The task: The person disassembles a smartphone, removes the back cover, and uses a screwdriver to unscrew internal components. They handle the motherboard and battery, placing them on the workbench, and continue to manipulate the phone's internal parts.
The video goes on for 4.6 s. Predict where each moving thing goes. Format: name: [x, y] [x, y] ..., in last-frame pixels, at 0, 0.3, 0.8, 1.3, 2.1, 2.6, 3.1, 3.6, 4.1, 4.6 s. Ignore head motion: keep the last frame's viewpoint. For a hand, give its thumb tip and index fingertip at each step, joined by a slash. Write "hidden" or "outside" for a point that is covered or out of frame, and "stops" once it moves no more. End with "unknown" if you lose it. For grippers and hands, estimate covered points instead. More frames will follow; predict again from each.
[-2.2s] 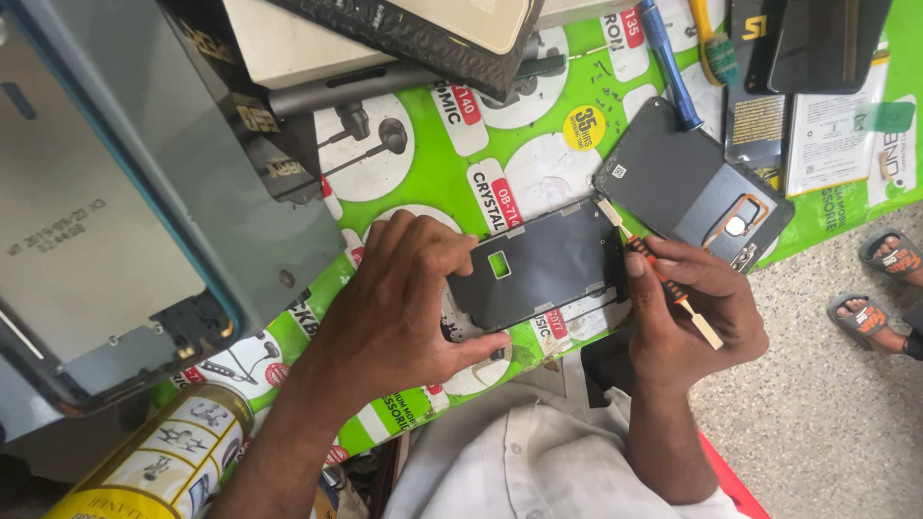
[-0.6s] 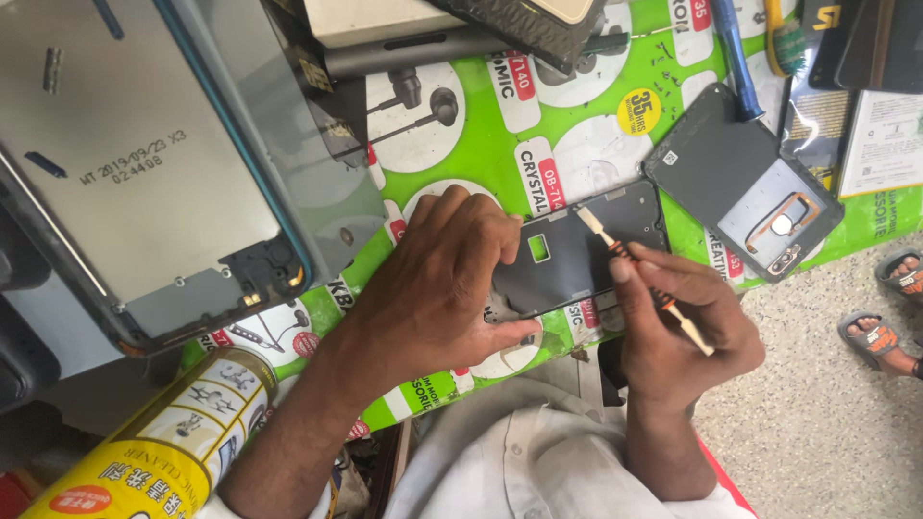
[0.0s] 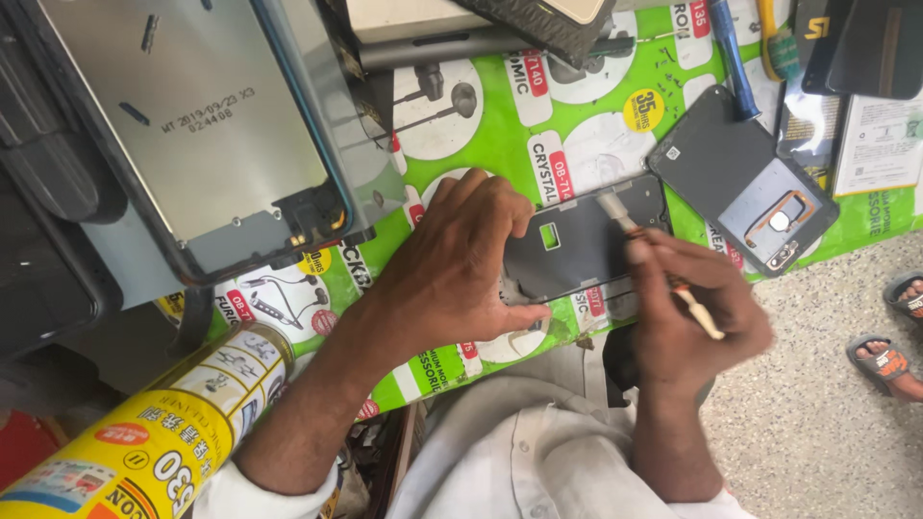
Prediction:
metal pry tool with orange-black grip: [659, 265] [646, 272] [613, 280] [600, 292] [643, 277] [664, 268] [662, 267] [706, 255] [681, 266] [686, 267]
dark phone midframe with square cutout: [581, 239] [580, 251] [579, 255] [573, 257] [578, 256] [580, 253] [584, 249] [592, 251] stops
left hand: [536, 315]/[524, 227] [537, 323]/[523, 233] [534, 324]/[522, 237] [534, 322]/[523, 221] [536, 327]/[532, 211] [545, 328]/[533, 209] [547, 326]/[538, 211] [549, 327]/[540, 220] [553, 329]/[552, 207] [551, 319]/[550, 187]
right hand: [636, 245]/[651, 254] [617, 254]/[636, 259] [596, 267]/[615, 271] [575, 277]/[593, 280] [630, 253]/[648, 265] [637, 248]/[656, 258] [647, 244]/[665, 256] [686, 230]/[706, 245] [665, 245]/[684, 254] [666, 245]/[681, 253]

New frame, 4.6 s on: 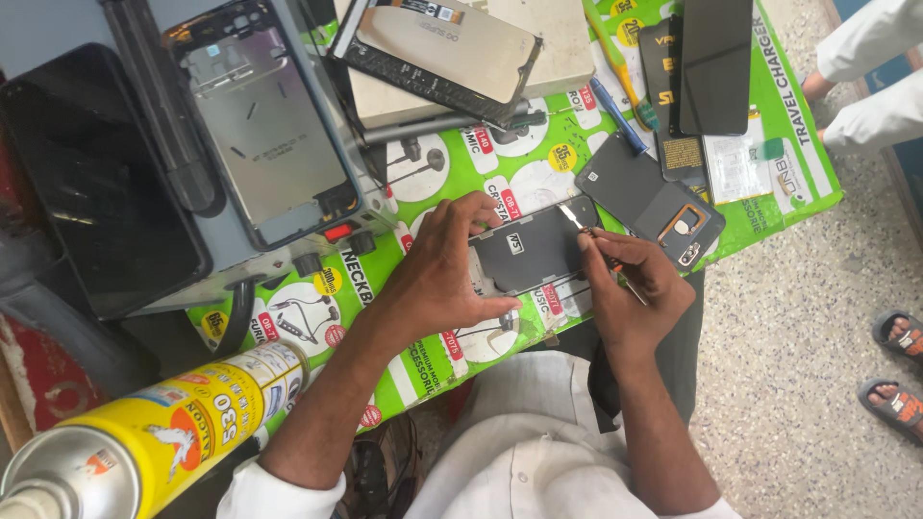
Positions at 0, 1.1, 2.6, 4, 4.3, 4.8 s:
metal pry tool with orange-black grip: [603, 254] [572, 238] [548, 231] [579, 234] [558, 243] [588, 230]
dark phone midframe with square cutout: [532, 249] [521, 217] [509, 202] [529, 212] stops
left hand: [512, 306]/[490, 202] [488, 282]/[460, 167] [488, 272]/[441, 149] [496, 280]/[460, 156] stops
right hand: [586, 241]/[597, 245] [554, 229]/[564, 230] [529, 229]/[542, 228] [563, 226]/[574, 228] [547, 234]/[557, 234] [573, 223]/[584, 225]

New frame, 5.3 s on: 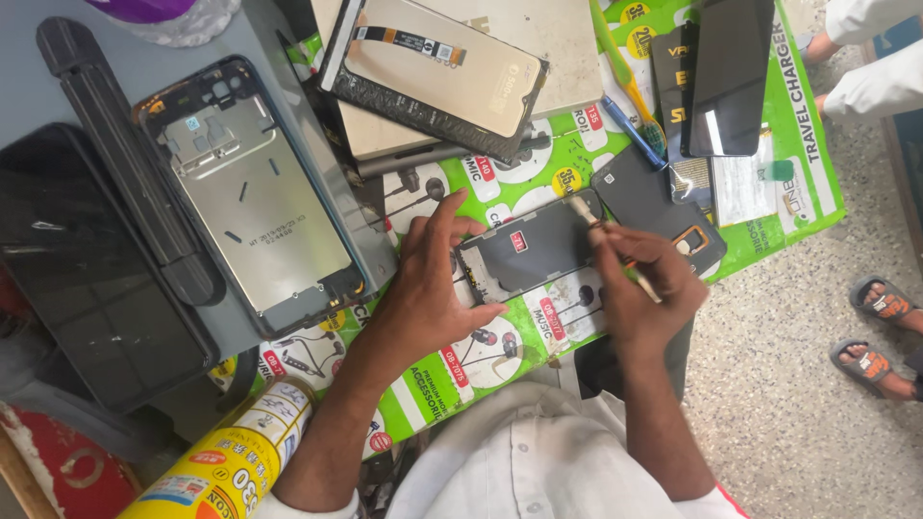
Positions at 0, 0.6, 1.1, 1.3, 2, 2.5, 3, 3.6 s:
metal pry tool with orange-black grip: [616, 249] [599, 259] [636, 250] [638, 262] [626, 250] [625, 268] [550, 297] [586, 285]
left hand: [501, 314]/[462, 194] [501, 316]/[469, 202] [498, 312]/[469, 202] [498, 313]/[466, 201] [496, 314]/[471, 209] [504, 315]/[481, 215] [496, 269]/[484, 262] [455, 242]/[445, 210]
right hand: [597, 239]/[608, 245] [585, 248]/[595, 254] [622, 239]/[633, 243] [625, 250]/[636, 254] [613, 236]/[624, 240] [603, 268]/[623, 270] [542, 306]/[557, 297] [573, 291]/[595, 285]

